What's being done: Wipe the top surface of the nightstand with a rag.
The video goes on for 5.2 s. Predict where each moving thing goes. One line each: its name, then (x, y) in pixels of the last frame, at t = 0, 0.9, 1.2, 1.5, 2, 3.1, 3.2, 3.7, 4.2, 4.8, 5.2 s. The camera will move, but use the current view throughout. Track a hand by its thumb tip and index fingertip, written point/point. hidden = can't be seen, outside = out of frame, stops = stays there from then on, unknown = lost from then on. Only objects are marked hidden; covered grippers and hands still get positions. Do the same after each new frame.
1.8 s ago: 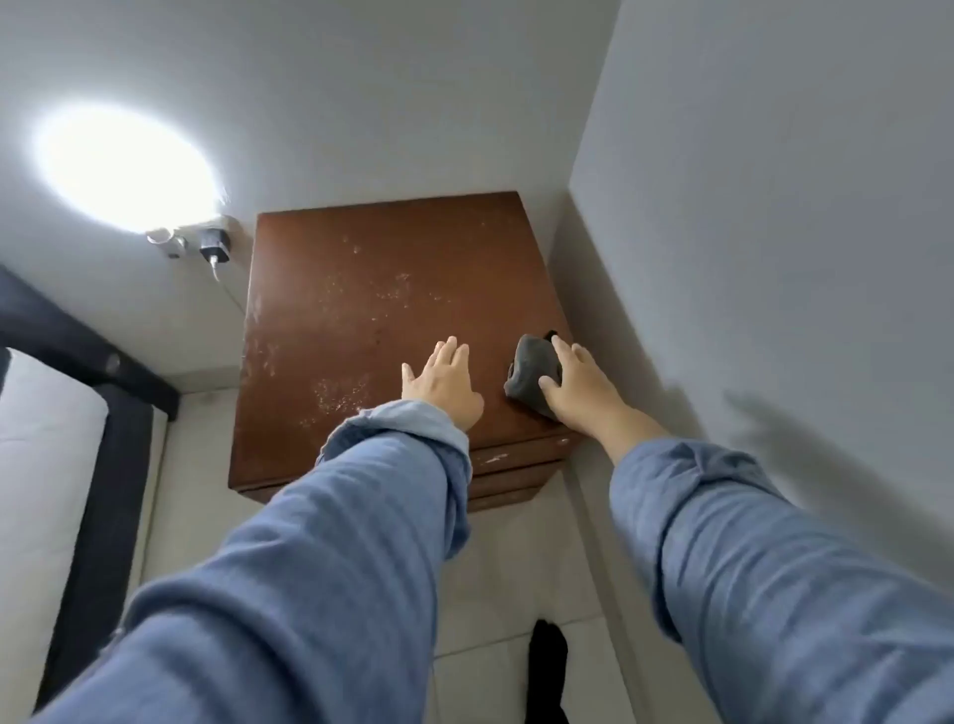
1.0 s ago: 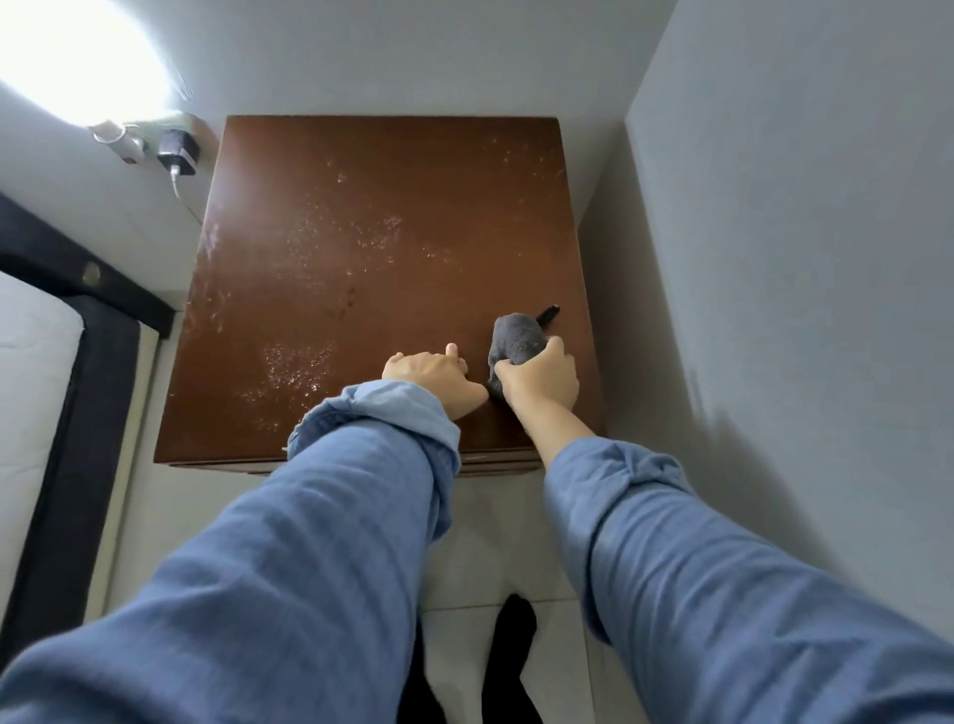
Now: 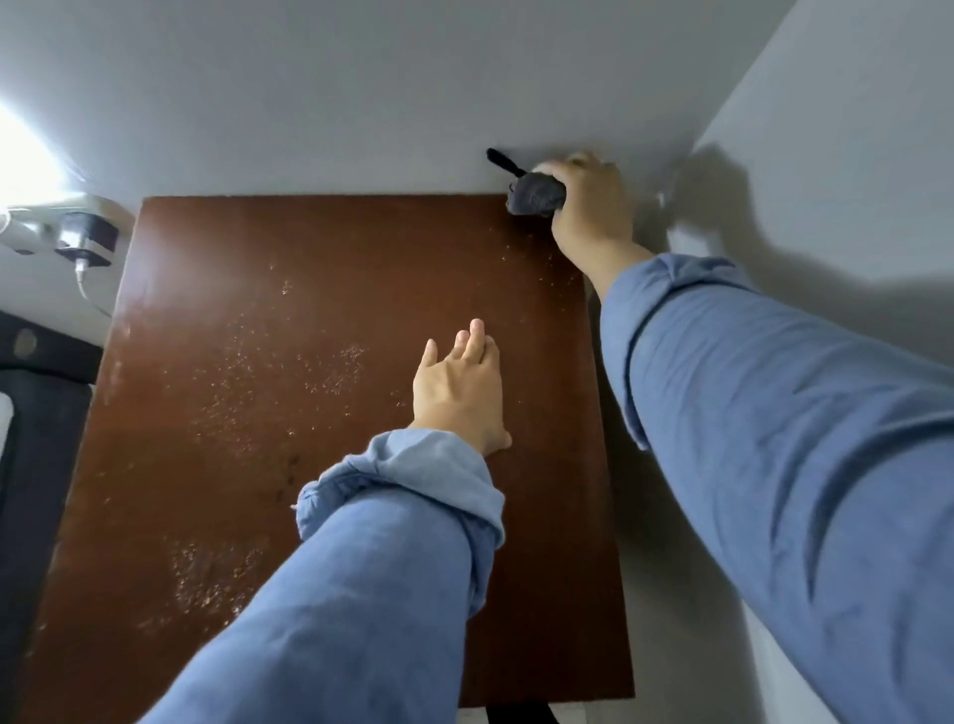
dark gray rag: (540, 194) (555, 438) (555, 433) (563, 498) outside (519, 193) (485, 199) (484, 375) (479, 470) (472, 639) outside
left hand: (512, 431)/(489, 324) (504, 432)/(483, 337) (472, 491)/(473, 418) (460, 490)/(468, 433) (477, 510)/(468, 446) (439, 404)/(429, 303) (439, 403)/(429, 303) (436, 404)/(427, 306) (421, 417)/(409, 347) (381, 551)/(405, 475) (381, 558)/(406, 478)
right hand: (576, 199)/(539, 168) (592, 429)/(548, 408) (592, 429)/(551, 405) (601, 497)/(551, 470) outside/(577, 723) (526, 214)/(534, 201) (500, 213)/(499, 198) (506, 381)/(467, 358) (509, 476)/(462, 445) (502, 638)/(450, 608) outside/(477, 719)

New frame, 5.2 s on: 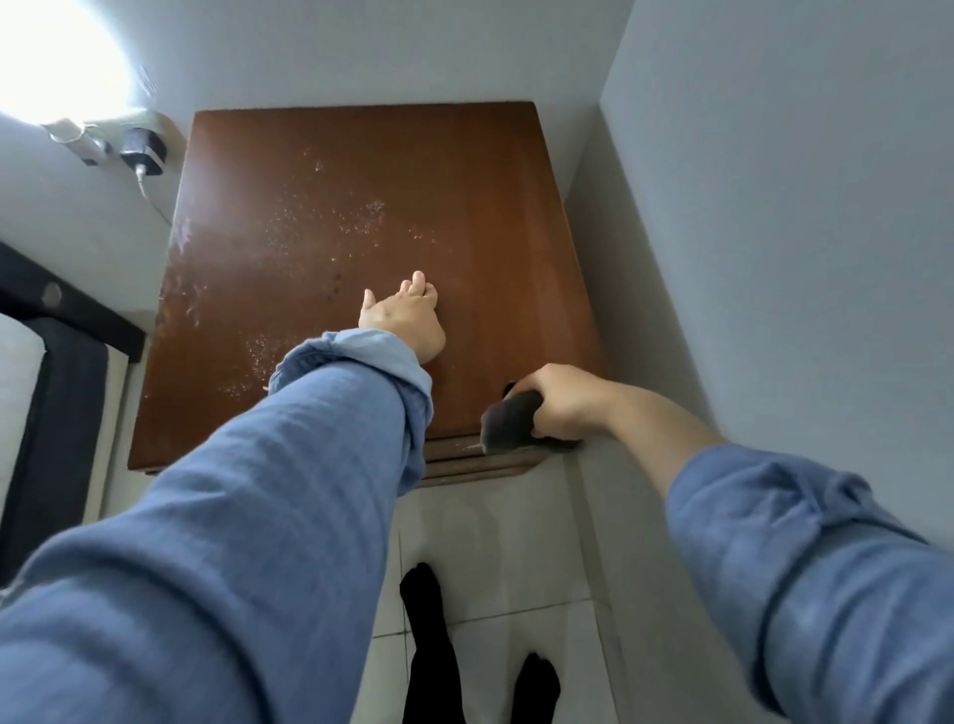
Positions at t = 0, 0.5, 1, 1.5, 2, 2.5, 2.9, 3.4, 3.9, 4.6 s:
dark gray rag: (513, 421) (467, 193) (421, 95) (426, 183) (431, 246) (429, 265) (437, 399) (468, 338) (398, 169) (365, 111)
left hand: (415, 323)/(427, 280) (392, 229)/(391, 188) (392, 212)/(379, 171) (390, 211)/(377, 169) (387, 209)/(378, 172) (369, 319)/(377, 278) (363, 331)/(378, 281) (368, 320)/(379, 278) (316, 237)/(313, 204) (312, 246)/(314, 218)
right hand: (527, 419)/(500, 419) (470, 201)/(460, 170) (439, 96)/(421, 76) (449, 184)/(422, 167) (448, 242)/(420, 226) (461, 265)/(422, 243) (463, 396)/(424, 377) (471, 349)/(442, 334) (405, 171)/(391, 145) (388, 116)/(372, 99)

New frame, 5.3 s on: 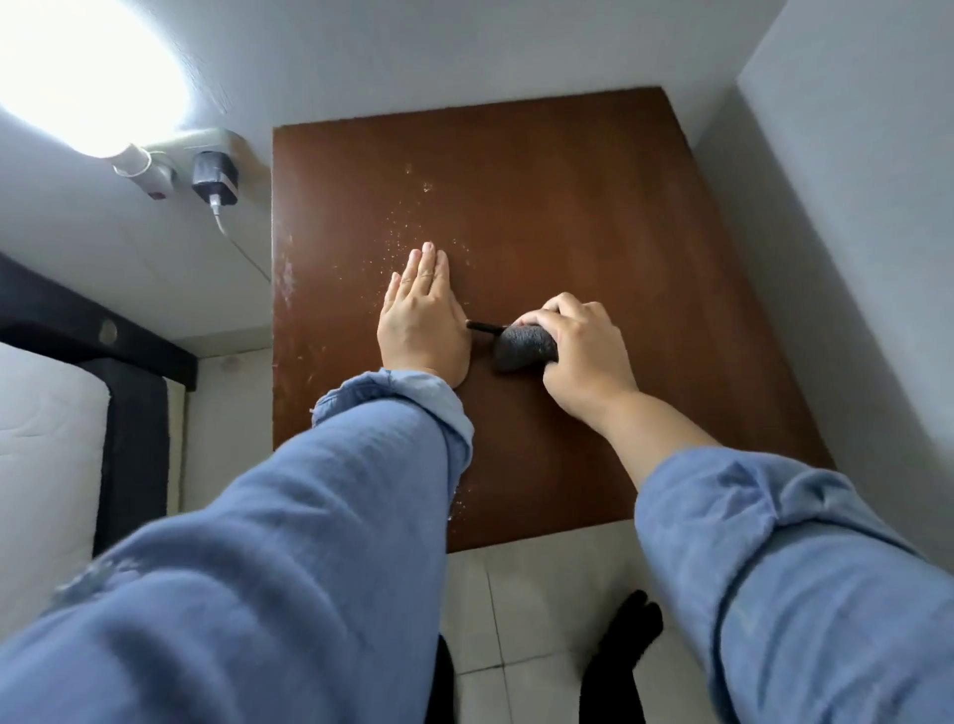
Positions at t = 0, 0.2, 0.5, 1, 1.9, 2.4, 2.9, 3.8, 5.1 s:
dark gray rag: (526, 346) (529, 357) (527, 353) (550, 470) (504, 237) (408, 99) (411, 169) (436, 305) (454, 370)
left hand: (444, 290)/(436, 247) (442, 291)/(435, 248) (442, 338)/(433, 295) (452, 379)/(435, 321) (399, 305)/(393, 260) (387, 299)/(391, 260) (383, 303)/(388, 260) (371, 366)/(370, 316) (357, 379)/(349, 327)
right hand: (563, 355)/(515, 323) (568, 363)/(513, 335) (567, 359)/(505, 336) (591, 472)/(531, 443) (491, 240)/(487, 241) (427, 108)/(409, 79) (430, 172)/(407, 147) (456, 315)/(426, 284) (447, 381)/(433, 366)

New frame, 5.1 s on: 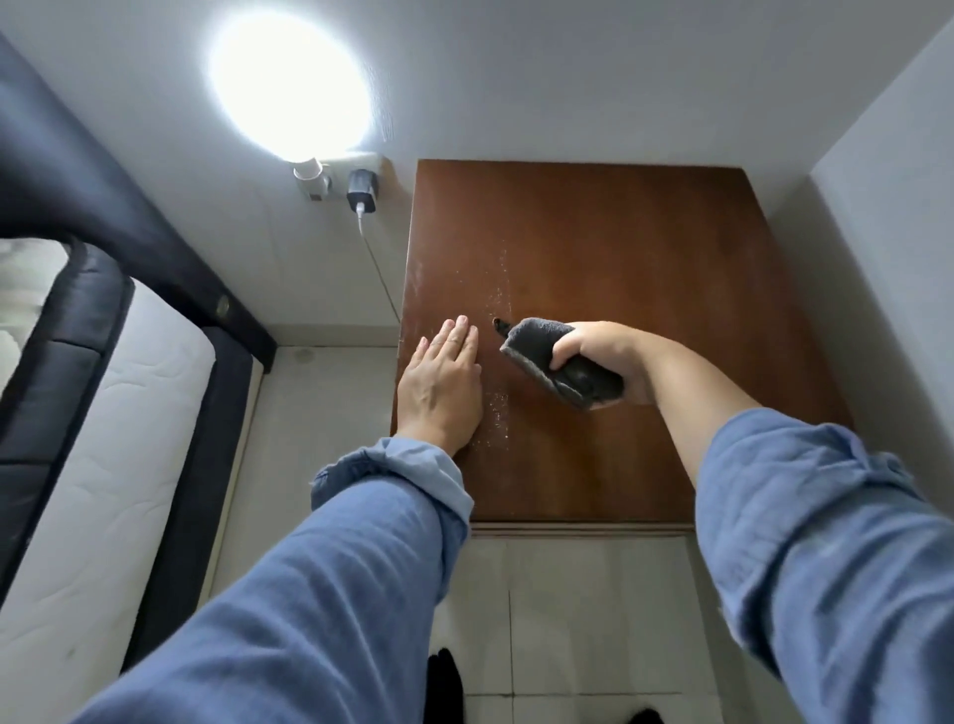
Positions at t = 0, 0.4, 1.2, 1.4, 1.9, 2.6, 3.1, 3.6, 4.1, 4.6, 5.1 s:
dark gray rag: (556, 360) (512, 215) (475, 234) (483, 274) (480, 268) (481, 511) (497, 356) (450, 185) (427, 180) (420, 248) (409, 289)
left hand: (470, 357)/(468, 316) (450, 269)/(444, 232) (446, 268)/(449, 230) (445, 268)/(452, 234) (430, 397)/(433, 342) (408, 408)/(435, 349) (418, 360)/(432, 327) (417, 272)/(412, 262) (419, 274)/(408, 255) (420, 301)/(402, 285) (409, 396)/(413, 385)
right hand: (551, 366)/(536, 356) (512, 218)/(502, 201) (498, 238)/(472, 215) (509, 280)/(479, 252) (506, 273)/(480, 249) (505, 524)/(471, 502) (489, 365)/(482, 351) (447, 186)/(443, 180) (442, 189)/(436, 168) (437, 257)/(423, 229) (433, 299)/(413, 271)

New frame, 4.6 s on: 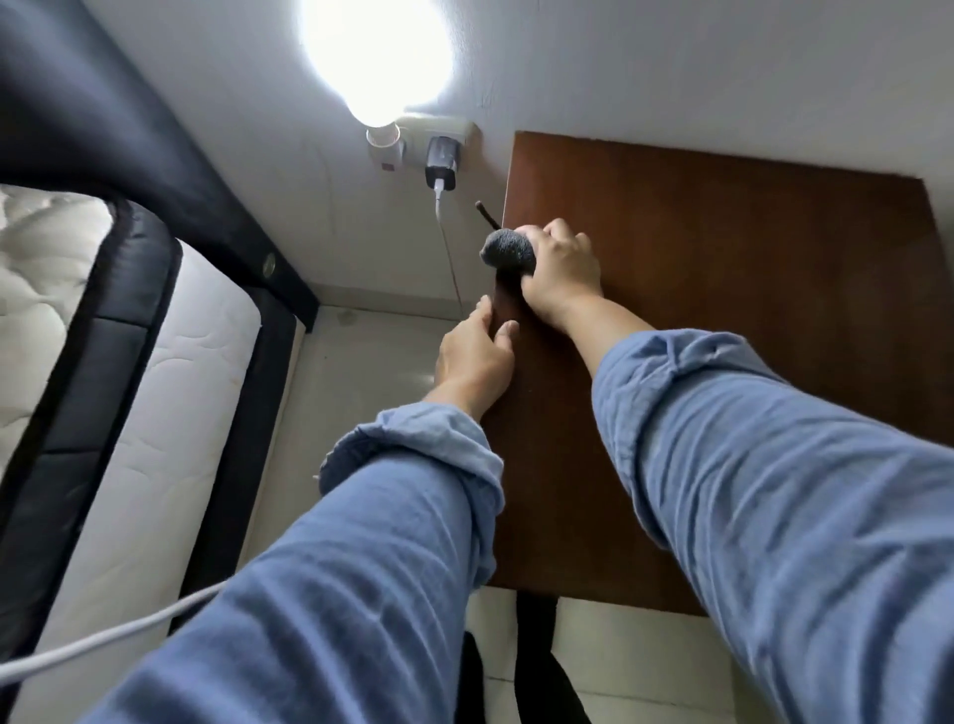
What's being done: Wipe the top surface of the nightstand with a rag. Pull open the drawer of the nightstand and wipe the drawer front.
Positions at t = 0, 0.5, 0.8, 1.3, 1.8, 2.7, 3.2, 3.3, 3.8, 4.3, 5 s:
dark gray rag: (510, 251) (496, 305) (485, 398) (483, 395) (476, 496) (681, 699) (926, 684) (933, 677) (917, 691) outside outside
wooden drawer with a keyhole: (701, 610) (701, 610) (701, 610) (701, 610) (701, 610) (701, 610) (688, 612) (686, 609) (689, 638) (691, 682) (686, 671)
left hand: (507, 321)/(483, 293) (488, 439)/(490, 420) (486, 448)/(495, 453) (502, 581)/(470, 520) (501, 575)/(484, 536) (525, 646)/(463, 572) (552, 598)/(438, 552) (556, 594)/(435, 554) (532, 645)/(458, 581) (508, 703)/(434, 635) outside/(657, 642)
right hand: (530, 265)/(515, 227) (524, 322)/(502, 282) (507, 408)/(485, 368) (511, 412)/(485, 368) (504, 508)/(473, 460) outside/(682, 674) (952, 717)/outside outside (939, 720)/outside outside outside

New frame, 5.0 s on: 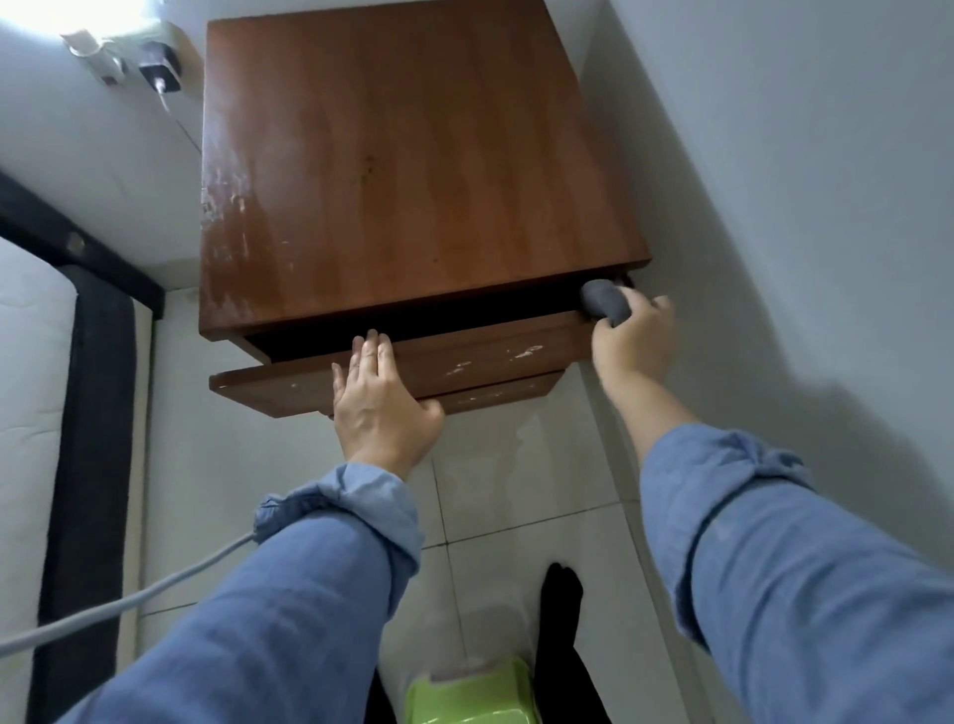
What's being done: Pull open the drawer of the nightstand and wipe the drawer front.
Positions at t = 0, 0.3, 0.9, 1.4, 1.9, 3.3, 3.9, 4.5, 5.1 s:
dark gray rag: (605, 302) (475, 337) (419, 344) (313, 367) (229, 390) (573, 289) (568, 293) (468, 344) (624, 306)
wooden drawer with a keyhole: (432, 366) (436, 366) (435, 366) (421, 367) (401, 373) (424, 330) stops
left hand: (423, 396)/(377, 329) (412, 401)/(377, 328) (307, 420)/(278, 348) (193, 396)/(206, 365) (173, 405)/(209, 358) (451, 349)/(445, 298) (443, 359)/(445, 307) (446, 373)/(443, 310) (482, 356)/(494, 303)
right hand: (612, 321)/(616, 290) (486, 352)/(483, 313) (426, 362)/(424, 325) (315, 386)/(319, 344) (228, 406)/(226, 367) (566, 314)/(590, 287) (563, 322)/(587, 292) (486, 362)/(478, 331) (614, 322)/(643, 289)

